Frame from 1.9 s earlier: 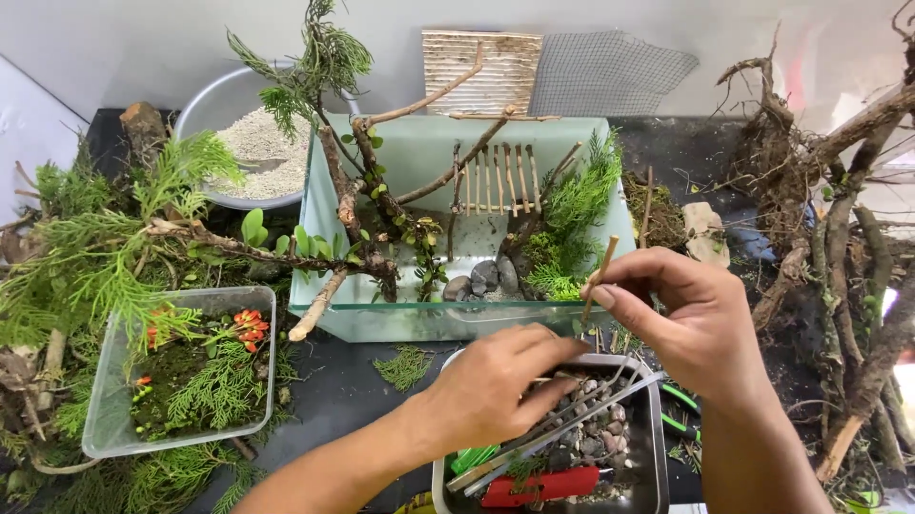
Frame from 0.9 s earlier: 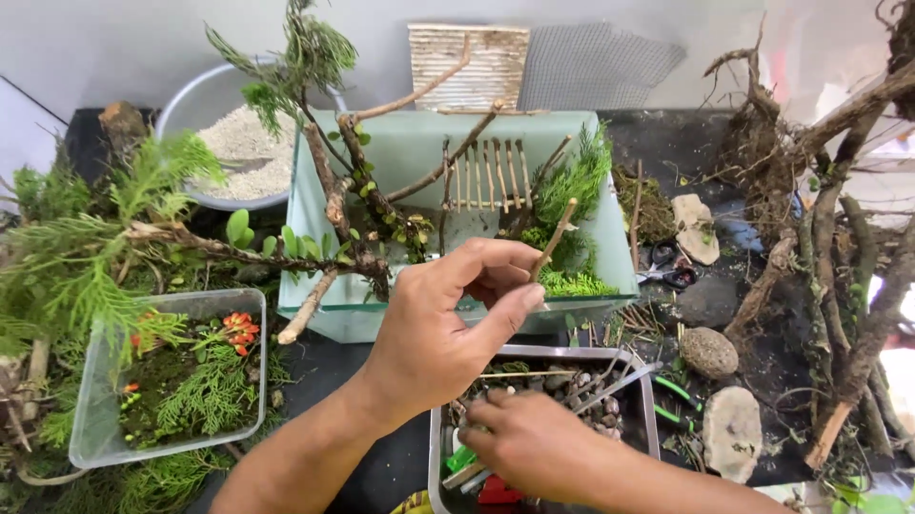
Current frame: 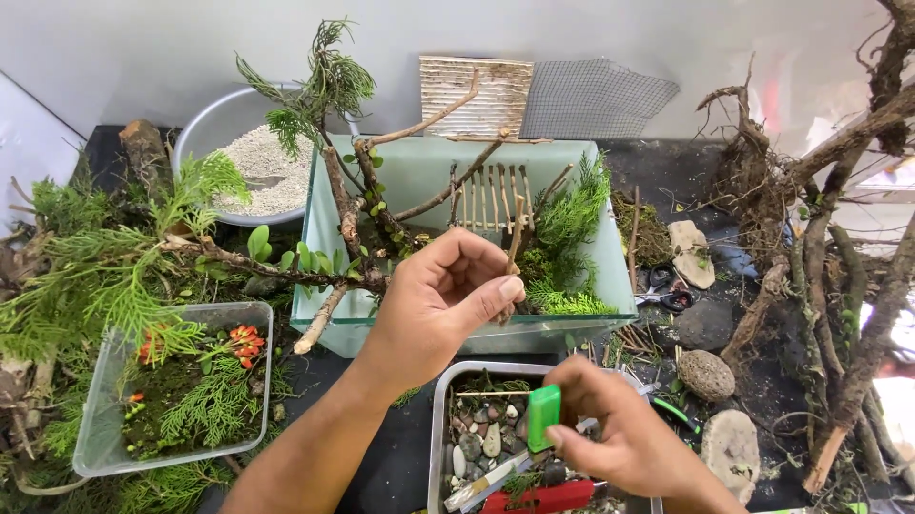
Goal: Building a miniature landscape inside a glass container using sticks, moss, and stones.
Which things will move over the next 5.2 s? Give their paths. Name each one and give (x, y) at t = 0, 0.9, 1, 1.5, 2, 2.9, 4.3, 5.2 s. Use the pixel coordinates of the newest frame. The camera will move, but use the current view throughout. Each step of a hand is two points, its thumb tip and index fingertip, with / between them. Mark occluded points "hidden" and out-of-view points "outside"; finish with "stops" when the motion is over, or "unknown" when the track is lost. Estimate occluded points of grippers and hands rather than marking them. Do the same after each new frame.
short brown twig: (513, 254) (504, 261) (504, 260) (509, 264) (513, 269) (544, 300) stops
green lighter: (543, 417) (627, 379) (658, 378) (668, 395) (716, 391) (607, 297) (647, 299) (600, 327)
translucent glue stick: (500, 477) (500, 477) (500, 477) (557, 439) (579, 432) (489, 323) (476, 317) (488, 297)
left hand: (517, 287)/(509, 280) (504, 283)/(501, 274) (505, 283)/(499, 274) (508, 287)/(515, 259) (511, 294)/(507, 289) (530, 322)/(533, 315) (528, 321)/(532, 303) (527, 310)/(525, 307)
right hand: (543, 432)/(543, 409) (607, 394)/(598, 370) (629, 392)/(626, 368) (642, 405)/(638, 388) (677, 409)/(664, 404) (578, 299)/(556, 301) (571, 284)/(568, 282) (593, 349)/(561, 339)

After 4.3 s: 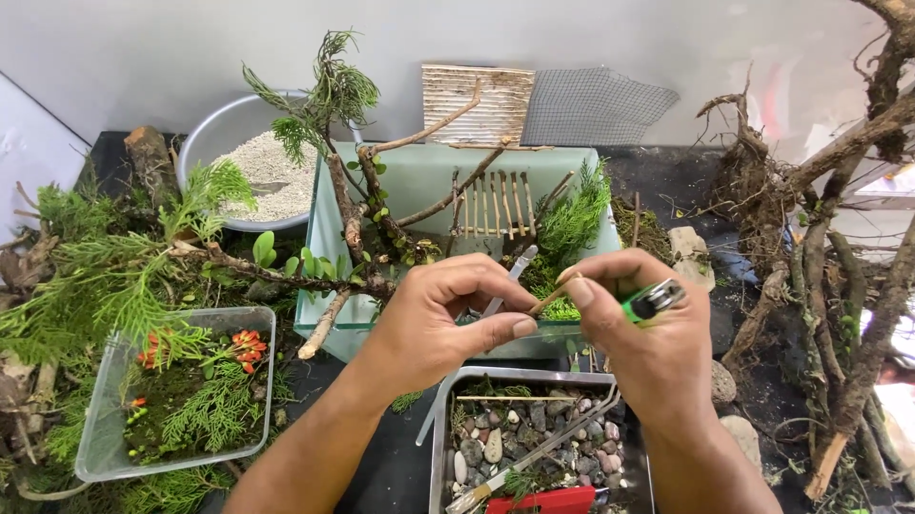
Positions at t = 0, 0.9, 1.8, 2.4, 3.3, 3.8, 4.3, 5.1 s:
short brown twig: (549, 298) (553, 301) (552, 301) (528, 312) (506, 298) stops
green lighter: (650, 303) (602, 330) (573, 346) (584, 350) (570, 364) (565, 363) (562, 368) (562, 371)
translucent glue stick: (483, 321) (503, 303) (506, 298) (492, 300) (488, 299) stops
left hand: (532, 325)/(536, 308) (531, 315)/(529, 312) (527, 316)/(533, 309) (524, 319)/(528, 313) (512, 310)/(523, 295) stops
right hand: (575, 288)/(571, 286) (597, 353)/(565, 343) (526, 351)/(525, 336) (533, 348)/(535, 340) (579, 331)/(561, 387) (578, 323)/(549, 386) (574, 329)/(549, 390) (574, 338)/(547, 398)

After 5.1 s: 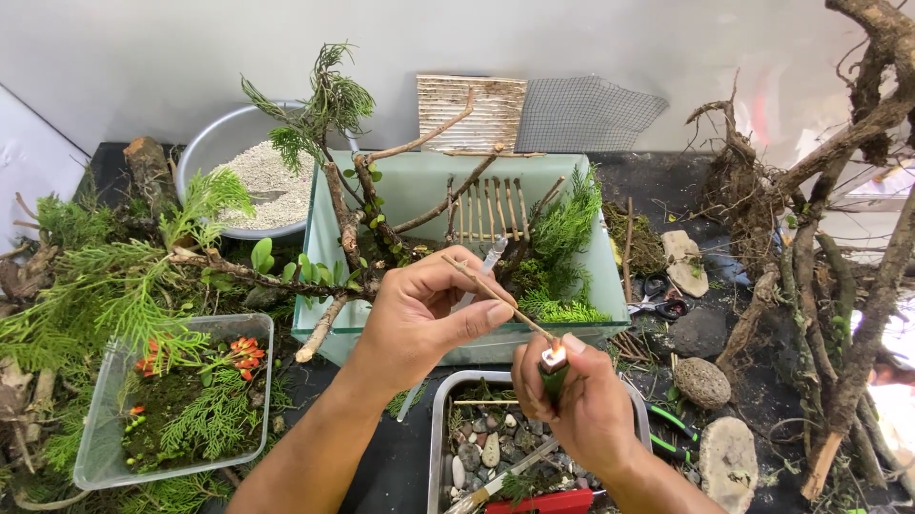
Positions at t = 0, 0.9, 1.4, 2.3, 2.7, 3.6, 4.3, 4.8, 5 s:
short brown twig: (499, 298) (500, 302) (500, 301) (499, 301) (500, 302) (502, 345) stops
green lighter: (553, 371) (546, 364) (547, 363) (541, 365) (543, 374) (552, 298) stops
translucent glue stick: (466, 297) (464, 302) (464, 301) (464, 301) (463, 302) (465, 334) stops
left hand: (505, 312)/(509, 301) (505, 314)/(514, 302) (506, 315)/(512, 299) (507, 313)/(511, 301) (505, 315)/(509, 303) (511, 358)/(512, 349) stops
right hand: (564, 338)/(539, 397) (551, 339)/(535, 390) (552, 334)/(534, 389) (547, 340)/(530, 394) (564, 334)/(532, 400) (560, 269)/(551, 335) (551, 265)/(546, 335) (556, 261)/(553, 332) (553, 259)/(552, 330)

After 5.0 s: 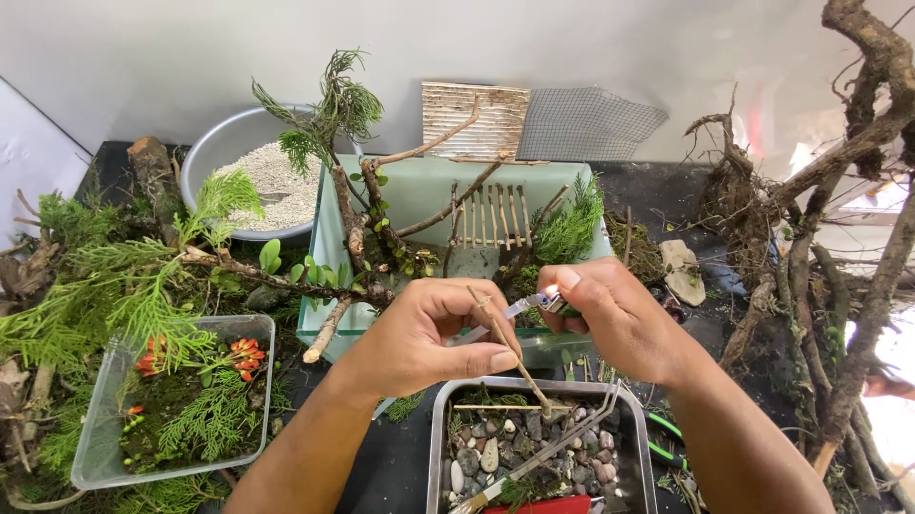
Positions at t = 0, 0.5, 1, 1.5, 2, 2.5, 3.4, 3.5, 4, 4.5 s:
short brown twig: (508, 346) (510, 349) (500, 322) (543, 380) (536, 371) (530, 362) (522, 341) (525, 347) (514, 334) (513, 338)
green lighter: (559, 304) (568, 295) (539, 331) (511, 335) (500, 333) (503, 327) (518, 308) (515, 309) (581, 222) (608, 280)
left hand: (518, 360)/(516, 352) (520, 359)/(517, 351) (521, 350)/(511, 350) (524, 355)/(521, 352) (525, 353)/(538, 326) (521, 345)/(528, 337) (523, 349)/(528, 339) (523, 345)/(518, 345) (519, 342)/(519, 344) (518, 347)/(526, 343)
right hand: (557, 265)/(556, 334) (577, 258)/(557, 327) (511, 343)/(501, 293) (524, 324)/(541, 325) (490, 340)/(541, 321) (491, 351)/(520, 311) (517, 325)/(531, 304) (507, 332)/(534, 303) (551, 241)/(553, 214) (582, 304)/(559, 268)

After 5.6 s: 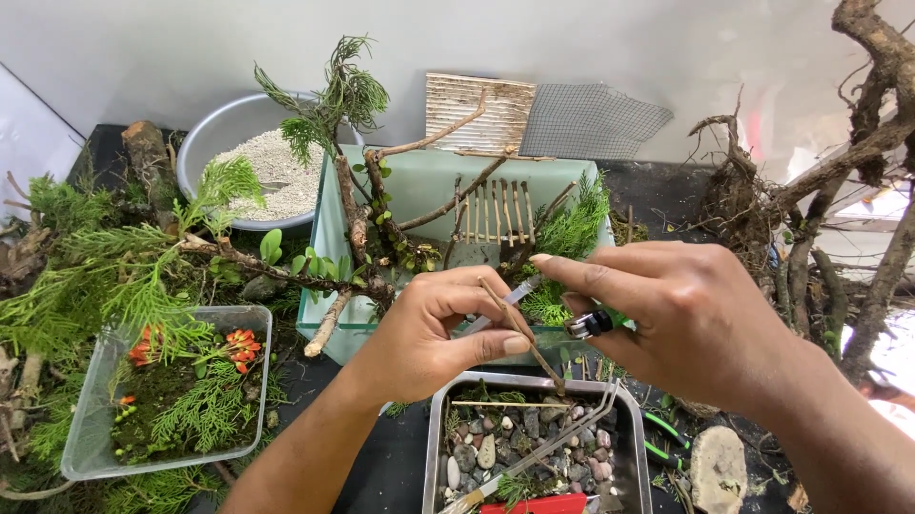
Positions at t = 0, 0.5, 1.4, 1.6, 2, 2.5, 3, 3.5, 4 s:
short brown twig: (522, 334) (521, 332) (517, 354) (515, 354) (521, 350) (519, 345) stops
green lighter: (598, 323) (616, 324) (586, 329) (582, 327) (582, 328) (573, 306) (568, 297) stops
left hand: (528, 341)/(530, 338) (526, 340)/(526, 336) (527, 365)/(526, 359) (524, 366)/(527, 359) (526, 361)/(523, 353) (526, 352)/(523, 348) stops
right hand: (595, 336)/(544, 263) (603, 329)/(552, 241) (586, 285)/(567, 355) (586, 286)/(564, 356) (579, 280)/(561, 354) (576, 267)/(563, 339) (579, 264)/(572, 327) (578, 272)/(565, 321) (587, 272)/(568, 317)

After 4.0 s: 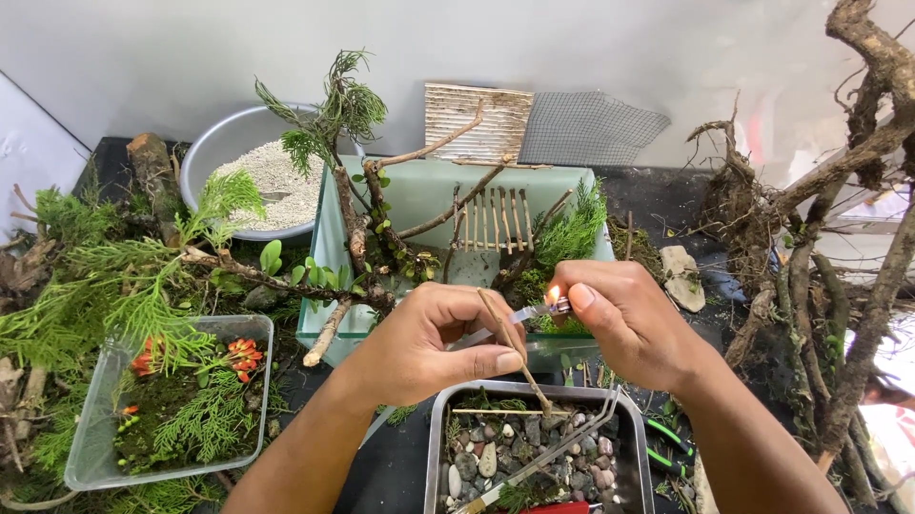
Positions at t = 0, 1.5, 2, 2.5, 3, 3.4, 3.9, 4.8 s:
short brown twig: (515, 348) (514, 345) (512, 343) (513, 344) (513, 344) (513, 344) (511, 331) (511, 321)
green lighter: (560, 308) (568, 298) (566, 301) (569, 299) (568, 298) (567, 296) (612, 340) (544, 390)
left hand: (523, 358)/(522, 357) (523, 356)/(524, 352) (520, 355)/(523, 353) (522, 353)/(520, 350) (521, 356)/(521, 351) (522, 356)/(522, 351) (512, 336)/(515, 336) (514, 332)/(518, 329)
right hand: (584, 279)/(567, 323) (574, 262)/(563, 321) (574, 268)/(566, 322) (579, 267)/(566, 319) (578, 263)/(564, 316) (577, 264)/(565, 312) (631, 332)/(607, 371) (545, 369)/(526, 415)

